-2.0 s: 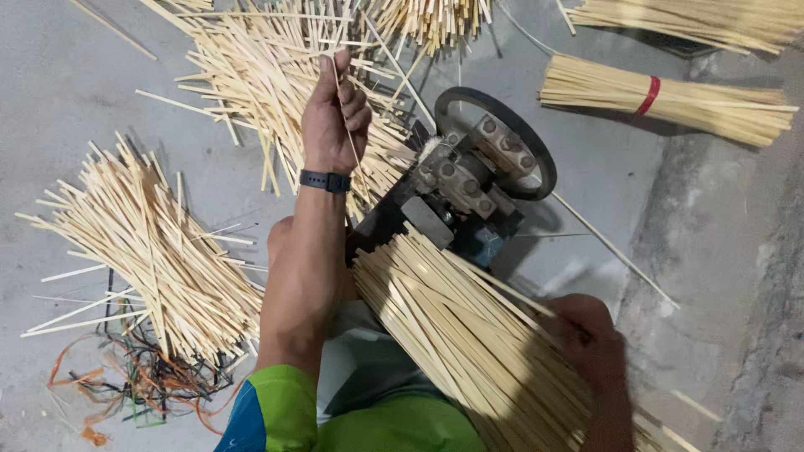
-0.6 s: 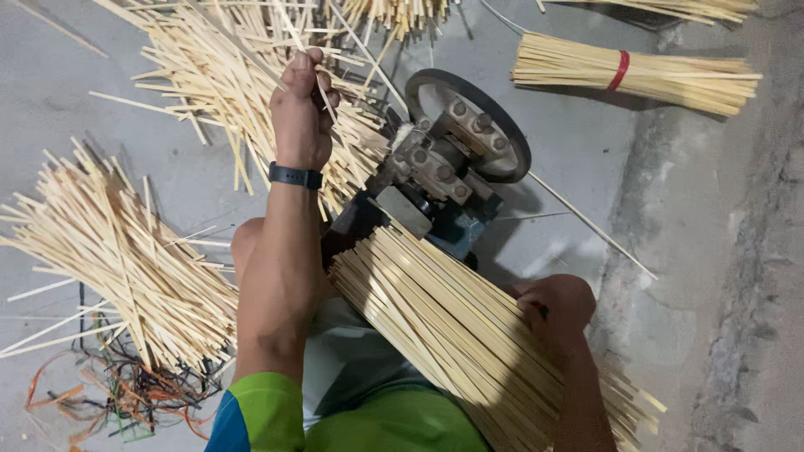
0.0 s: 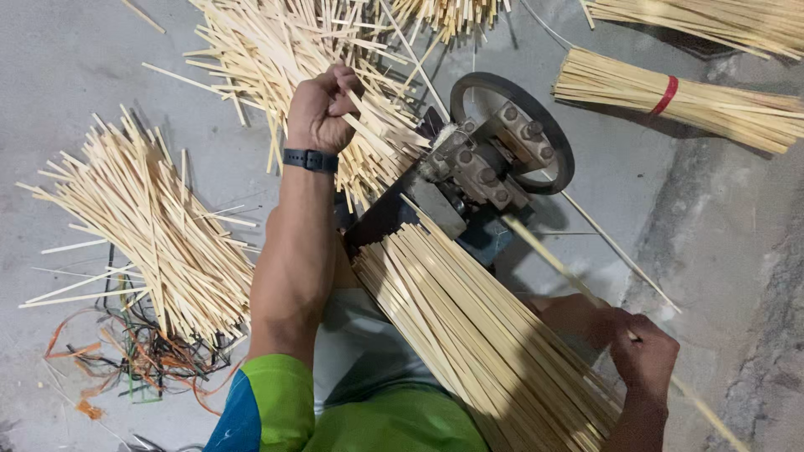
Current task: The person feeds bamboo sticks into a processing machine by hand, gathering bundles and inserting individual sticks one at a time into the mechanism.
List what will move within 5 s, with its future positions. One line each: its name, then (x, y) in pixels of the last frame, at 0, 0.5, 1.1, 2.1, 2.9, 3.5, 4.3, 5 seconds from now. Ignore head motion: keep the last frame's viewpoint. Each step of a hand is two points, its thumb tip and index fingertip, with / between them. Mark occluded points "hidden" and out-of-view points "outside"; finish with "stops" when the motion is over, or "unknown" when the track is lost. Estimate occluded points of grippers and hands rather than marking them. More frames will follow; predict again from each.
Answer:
bunch of split bamboo strips: (320, 90) (355, 102) (346, 81) (376, 97) (334, 77) (362, 98) (354, 91) (353, 76)
flat bamboo stick: (628, 334) (510, 216) (377, 74) hidden hidden hidden hidden hidden
flat bamboo stick: hidden hidden (548, 310) (454, 154) hidden hidden hidden hidden
flat bamboo stick: hidden hidden hidden hidden (616, 333) (434, 144) hidden hidden
flat bamboo stick: hidden hidden hidden hidden hidden hidden (568, 333) (555, 263)
left hand: (339, 66)/(338, 65) (395, 79)/(383, 96) (370, 57)/(377, 71) (414, 80)/(414, 88) (318, 37)/(334, 43) (403, 77)/(407, 90) (332, 36)/(352, 38) (396, 77)/(386, 92)
right hand: (614, 312)/(613, 316) (553, 258)/(555, 256) (549, 308)/(551, 299) (552, 276)/(552, 278) (603, 320)/(603, 321) (540, 291)/(548, 280) (537, 326)/(549, 309) (566, 270)/(565, 266)

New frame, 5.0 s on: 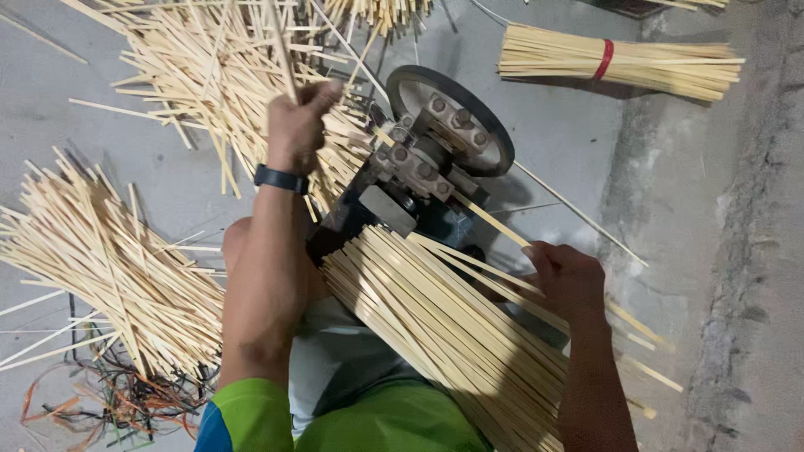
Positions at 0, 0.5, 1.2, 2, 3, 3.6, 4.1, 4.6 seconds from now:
bunch of split bamboo strips: (290, 85) (302, 80) (304, 102) (249, 85) (311, 110) (239, 79) (296, 101) (282, 87)
flat bamboo stick: (521, 242) (329, 77) hidden hidden hidden hidden hidden hidden
flat bamboo stick: hidden (537, 286) (497, 221) hidden hidden hidden hidden hidden
flat bamboo stick: hidden hidden hidden (557, 301) (460, 202) hidden hidden hidden
flat bamboo stick: hidden hidden hidden hidden hidden (579, 296) (462, 203) (315, 83)
left hand: (334, 81)/(329, 97) (329, 60)/(344, 74) (345, 84)/(342, 90) (249, 52)/(271, 63) (348, 91)/(350, 106) (252, 56)/(272, 63) (334, 80)/(333, 96) (310, 63)/(327, 73)
right hand: (533, 248)/(532, 244) (518, 277)/(523, 277) (519, 245)/(526, 235) (557, 301)/(556, 291) (516, 252)/(519, 246) (556, 279)/(554, 267) (508, 235)/(506, 231) (498, 301)/(499, 297)

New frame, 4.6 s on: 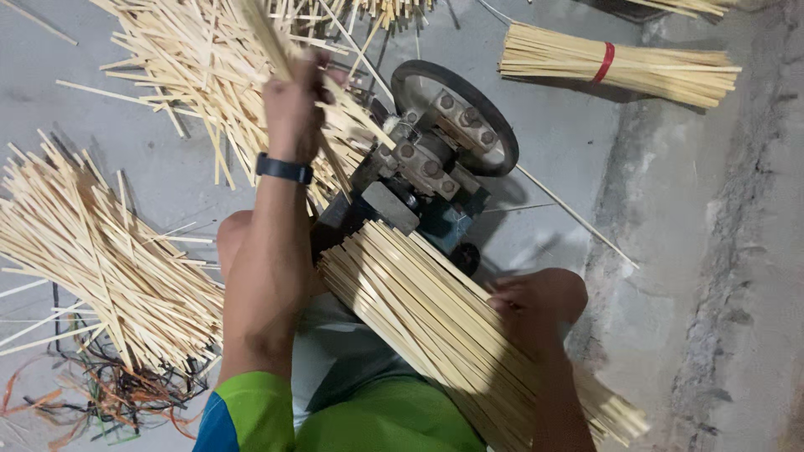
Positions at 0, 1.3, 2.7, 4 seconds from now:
bunch of split bamboo strips: (286, 78) (318, 89) (280, 84) (255, 66)
left hand: (317, 55)/(333, 65) (354, 75)/(360, 96) (318, 62)/(323, 76) (283, 44)/(299, 59)
right hand: (496, 300)/(496, 297) (496, 293)/(500, 289) (527, 295)/(527, 290) (491, 306)/(495, 294)

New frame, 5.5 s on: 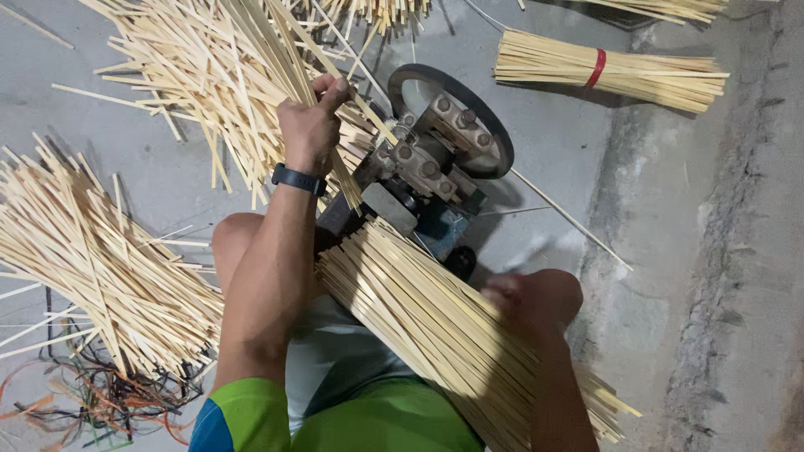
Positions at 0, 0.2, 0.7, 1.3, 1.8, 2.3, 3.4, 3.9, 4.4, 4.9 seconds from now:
bunch of split bamboo strips: (301, 98) (285, 89) (233, 78) (303, 104) (268, 73) (554, 220) (326, 90) (244, 72) (290, 89) (318, 97)
flat bamboo stick: (337, 75) (320, 68) hidden hidden hidden hidden hidden hidden hidden hidden
flat bamboo stick: hidden hidden (550, 299) (442, 179) (313, 65) (626, 225) (455, 188) hidden hidden hidden
flat bamboo stick: hidden hidden hidden hidden hidden hidden hidden (541, 306) (514, 234) (337, 78)
left hand: (342, 81)/(341, 80) (319, 67)/(323, 72) (259, 59)/(256, 59) (350, 93)/(346, 91) (298, 45)/(304, 47) (481, 255)/(469, 257) (364, 81)/(371, 95) (259, 43)/(284, 53) (334, 77)/(333, 87) (354, 84)/(360, 96)
right hand: (494, 282)/(496, 282) (496, 300)/(496, 300) (545, 300)/(545, 291) (531, 261)/(539, 249) (503, 287)/(506, 282) (512, 256)/(529, 237) (513, 239)/(517, 236) (518, 297)/(515, 285) (514, 243)/(520, 231) (484, 306)/(486, 303)

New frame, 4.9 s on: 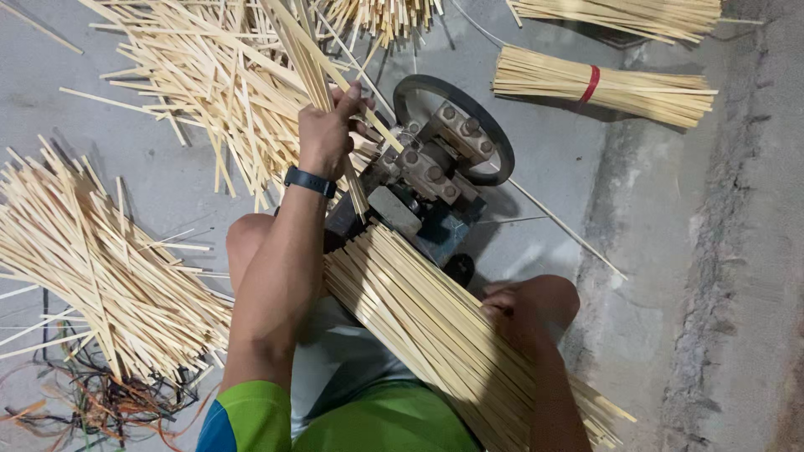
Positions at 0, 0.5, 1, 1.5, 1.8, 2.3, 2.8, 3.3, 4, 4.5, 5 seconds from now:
bunch of split bamboo strips: (320, 100) (243, 75) (284, 84) (307, 93) (296, 60) (574, 268) (287, 80) (327, 96) (261, 81) (317, 100) (315, 89)
flat bamboo stick: hidden (551, 296) (541, 264) (339, 81) (327, 47) (537, 264) (589, 297) (411, 158) hidden hidden hidden
flat bamboo stick: hidden hidden hidden hidden hidden hidden hidden hidden (555, 300) (458, 206) (337, 84)
left hand: (356, 89)/(362, 101) (265, 56)/(289, 71) (328, 68)/(328, 89) (346, 80)/(348, 85) (327, 35)/(335, 50) (481, 240)/(478, 249) (329, 71)/(329, 78) (362, 89)/(370, 104) (289, 53)/(295, 81) (361, 92)/(359, 101) (345, 79)/(357, 92)
right hand: (480, 309)/(481, 305) (551, 298)/(550, 287) (541, 267)/(544, 259) (515, 259)/(520, 260) (502, 266)/(509, 262) (510, 257)/(514, 244) (511, 246)/(514, 241) (505, 245)/(508, 239) (534, 287)/(533, 275) (503, 248)/(506, 241) (471, 307)/(470, 303)

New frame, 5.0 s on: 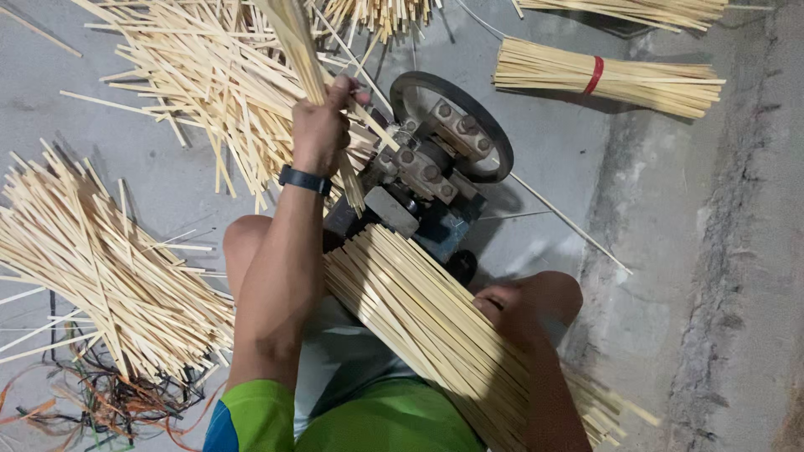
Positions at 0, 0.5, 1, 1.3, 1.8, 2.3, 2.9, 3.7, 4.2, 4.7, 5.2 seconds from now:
bunch of split bamboo strips: (314, 90) (275, 88) (304, 104) (307, 106) (261, 92) (230, 95) (315, 100) (260, 88) (314, 105) (293, 70) (569, 252)
flat bamboo stick: hidden (538, 299) (495, 231) (389, 146) (299, 94) hidden hidden hidden hidden hidden hidden
flat bamboo stick: hidden (510, 336) (510, 336) (510, 336) (541, 315) (577, 290) (336, 83) hidden hidden hidden hidden
flat bamboo stick: hidden hidden hidden hidden hidden hidden hidden (571, 299) (462, 203) (323, 58) (555, 261)
left hand: (344, 80)/(356, 93) (297, 58)/(312, 90) (353, 95)/(345, 101) (344, 97)/(346, 109) (289, 68)/(307, 89) (261, 72)/(245, 84) (347, 83)/(351, 107) (282, 59)/(305, 78) (359, 98)/(356, 111) (324, 65)/(330, 67) (477, 244)/(458, 237)
right hand: (475, 307)/(474, 302) (531, 287)/(533, 279) (500, 242)/(503, 227) (515, 262)/(521, 258) (529, 328)/(523, 316) (525, 257)/(527, 249) (489, 289)/(490, 282) (568, 294)/(560, 286) (514, 249)/(521, 246) (512, 253)/(518, 249) (499, 247)/(517, 240)

